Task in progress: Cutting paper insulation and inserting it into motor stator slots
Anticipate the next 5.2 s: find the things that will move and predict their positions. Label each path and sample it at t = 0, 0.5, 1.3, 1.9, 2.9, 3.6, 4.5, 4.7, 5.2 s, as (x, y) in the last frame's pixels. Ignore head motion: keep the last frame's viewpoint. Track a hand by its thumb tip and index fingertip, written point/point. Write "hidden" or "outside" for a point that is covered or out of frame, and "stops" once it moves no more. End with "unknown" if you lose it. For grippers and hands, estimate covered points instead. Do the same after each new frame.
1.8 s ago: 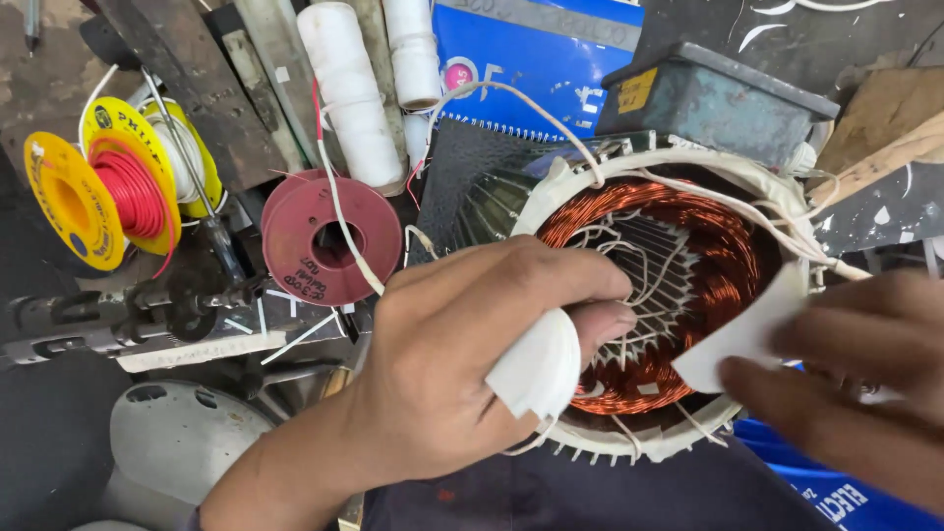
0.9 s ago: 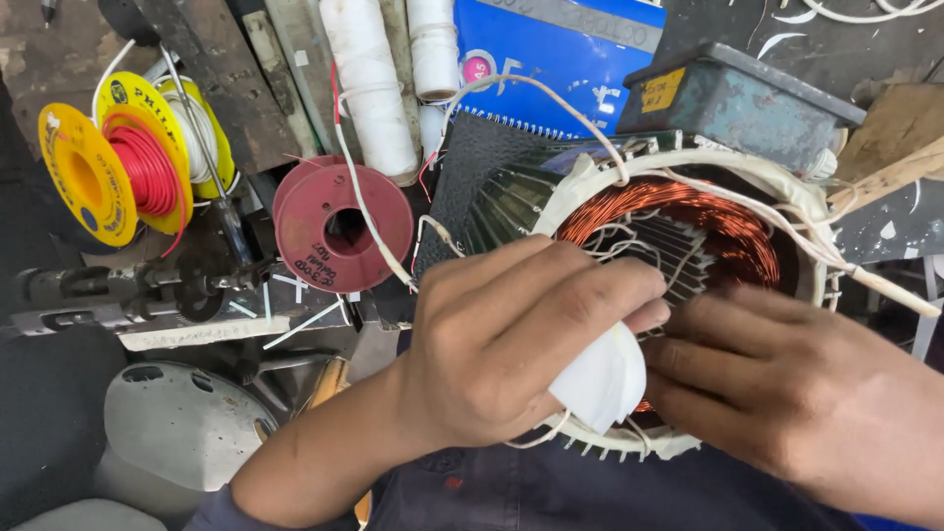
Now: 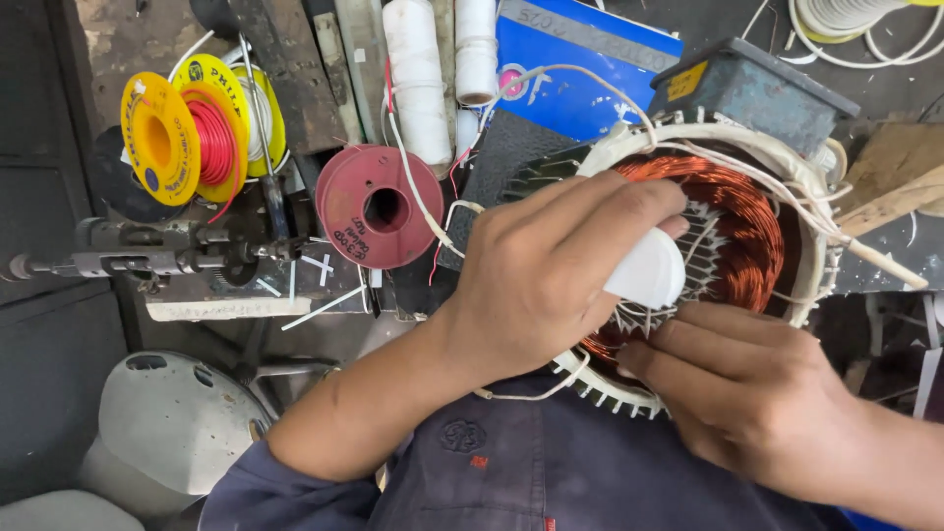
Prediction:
stack of white insulation papers: (649, 270) (662, 269) (668, 308) (685, 439) (679, 452) (560, 401) (546, 404) stops
left hand: (654, 214)/(673, 212) (631, 225)/(673, 220) (627, 255)/(666, 256) (686, 377)/(647, 397) (692, 373)/(645, 400) (565, 320)/(568, 318) (543, 323)/(557, 322) (540, 323)/(558, 321) (533, 327)/(553, 328)
right hand: (655, 380)/(627, 350) (638, 376)/(641, 354) (656, 375)/(639, 378) (710, 345)/(713, 362) (699, 392)/(661, 354) (677, 355)/(667, 335) (703, 343)/(655, 335) (682, 360)/(651, 336) (682, 359)/(656, 339)

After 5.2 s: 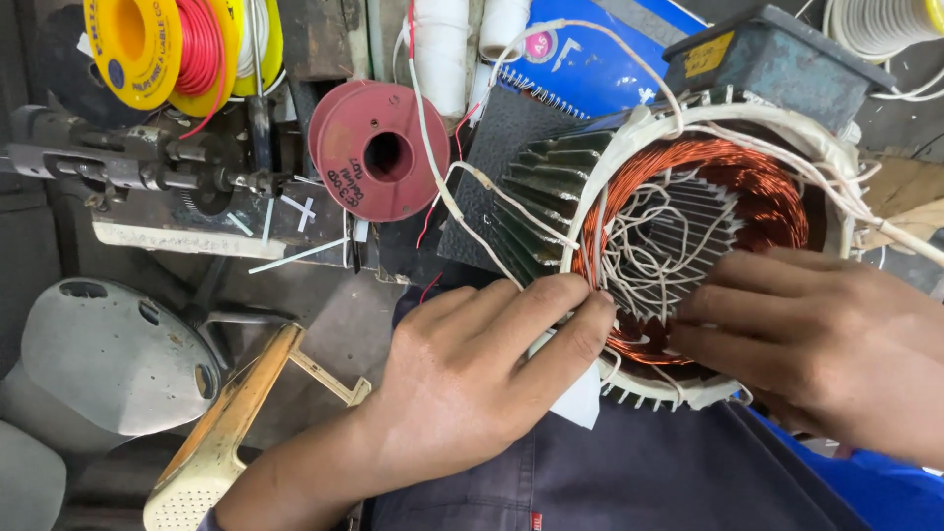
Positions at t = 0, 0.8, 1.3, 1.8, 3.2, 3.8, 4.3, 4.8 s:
stack of white insulation papers: (578, 395) (590, 393) (581, 429) (570, 433) (570, 417) (575, 417) (580, 427) (714, 439)
left hand: (574, 304)/(594, 308) (583, 317)/(615, 306) (644, 427)/(599, 346) (611, 387)/(608, 367) (629, 373)/(604, 362) (630, 371)/(614, 358) (636, 380)/(619, 365) (722, 364)/(670, 397)
right hand: (700, 358)/(672, 334) (684, 367)/(661, 349) (780, 329)/(743, 323) (692, 381)/(680, 350) (712, 359)/(679, 330) (705, 367)/(673, 339) (679, 368)/(665, 340) (702, 346)/(743, 361)

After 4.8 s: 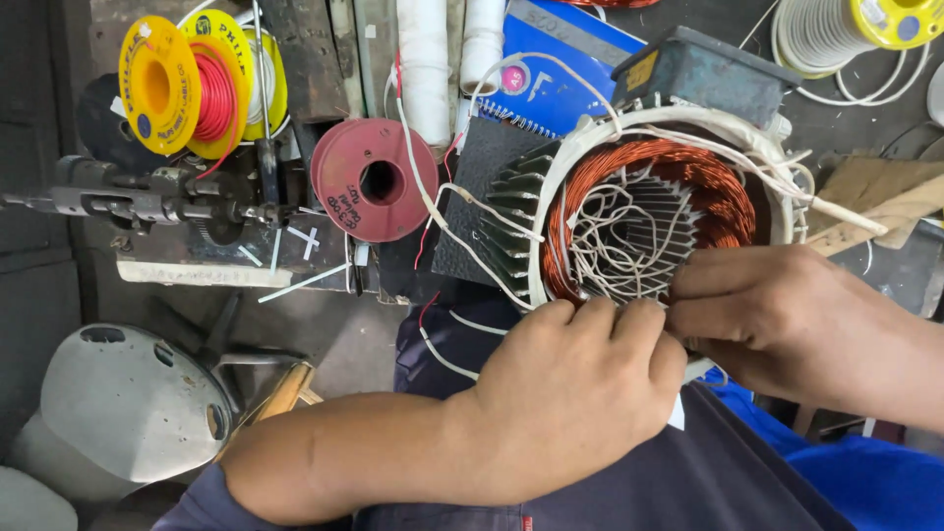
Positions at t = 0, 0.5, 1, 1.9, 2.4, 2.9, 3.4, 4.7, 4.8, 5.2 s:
stack of white insulation papers: (676, 412) (687, 419) (669, 439) (664, 445) (655, 434) (645, 422) (635, 410) hidden hidden (480, 444)
single white insulation paper piece: hidden hidden hidden hidden (638, 304) hidden hidden (659, 328) (659, 328) hidden
left hand: (678, 342)/(635, 376) (706, 347)/(646, 378) (652, 362)/(631, 379) (632, 375)/(624, 353) (634, 327)/(599, 343) (606, 322)/(590, 347) (615, 341)/(603, 336) unknown
right hand: (669, 334)/(707, 345) (691, 318)/(701, 348) (669, 327)/(655, 338) (699, 329)/(667, 331) (684, 318)/(665, 317) (645, 352)/(642, 331) (640, 342)/(634, 327) (713, 345)/(694, 314) (683, 351)/(672, 321) (651, 340)/(644, 320)

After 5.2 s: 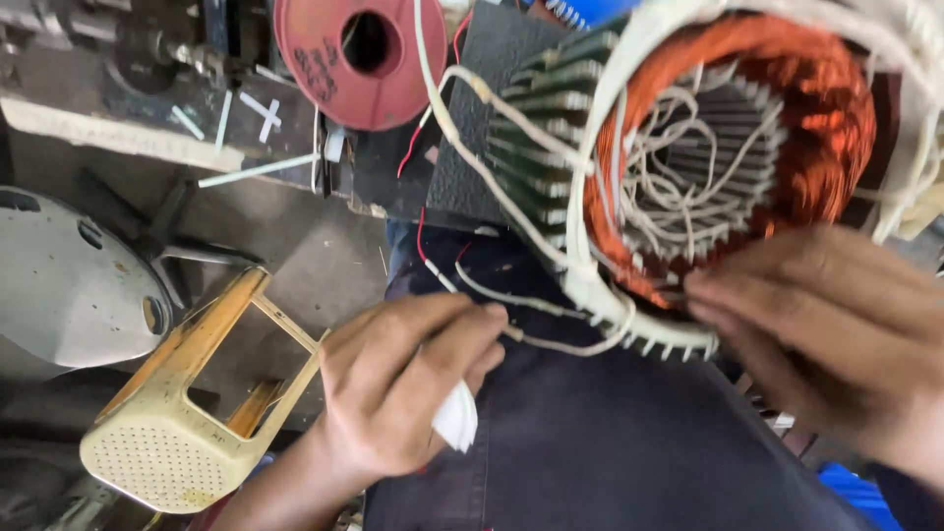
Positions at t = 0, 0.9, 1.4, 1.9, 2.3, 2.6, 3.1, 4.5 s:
motor stator with copper windings: (715, 159) (776, 174) (830, 207) (789, 203) (738, 185) (736, 210) (764, 207) (745, 189)
stack of white insulation papers: (456, 417) (697, 417) (640, 392) (721, 182) (723, 159) (771, 169) (796, 137) (805, 316)
left hand: (504, 351)/(496, 319) (659, 360)/(704, 308) (573, 368)/(715, 309) (665, 149)/(800, 60) (730, 101)/(772, 85) (827, 89)/(871, 114) (782, 82)/(876, 88) outside/(932, 191)
right hand: (690, 312)/(689, 286) (717, 370)/(737, 323) (788, 420)/(822, 378) outside (852, 70)/(835, 62) (929, 104)/(916, 105) outside outside

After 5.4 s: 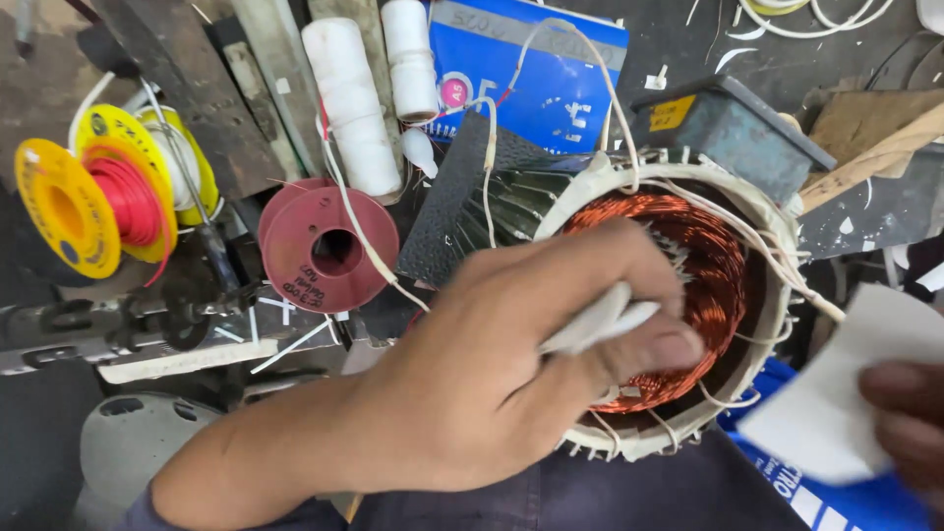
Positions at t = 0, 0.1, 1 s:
stack of white insulation papers: (596, 320) (535, 339) (550, 367)
single white insulation paper piece: (841, 386) (773, 321) (663, 266)
left hand: (667, 341)/(661, 345) (599, 298)/(599, 267) (542, 271)/(575, 272)
right hand: (876, 403)/(868, 347) (813, 419)/(790, 343) (682, 352)/(676, 331)

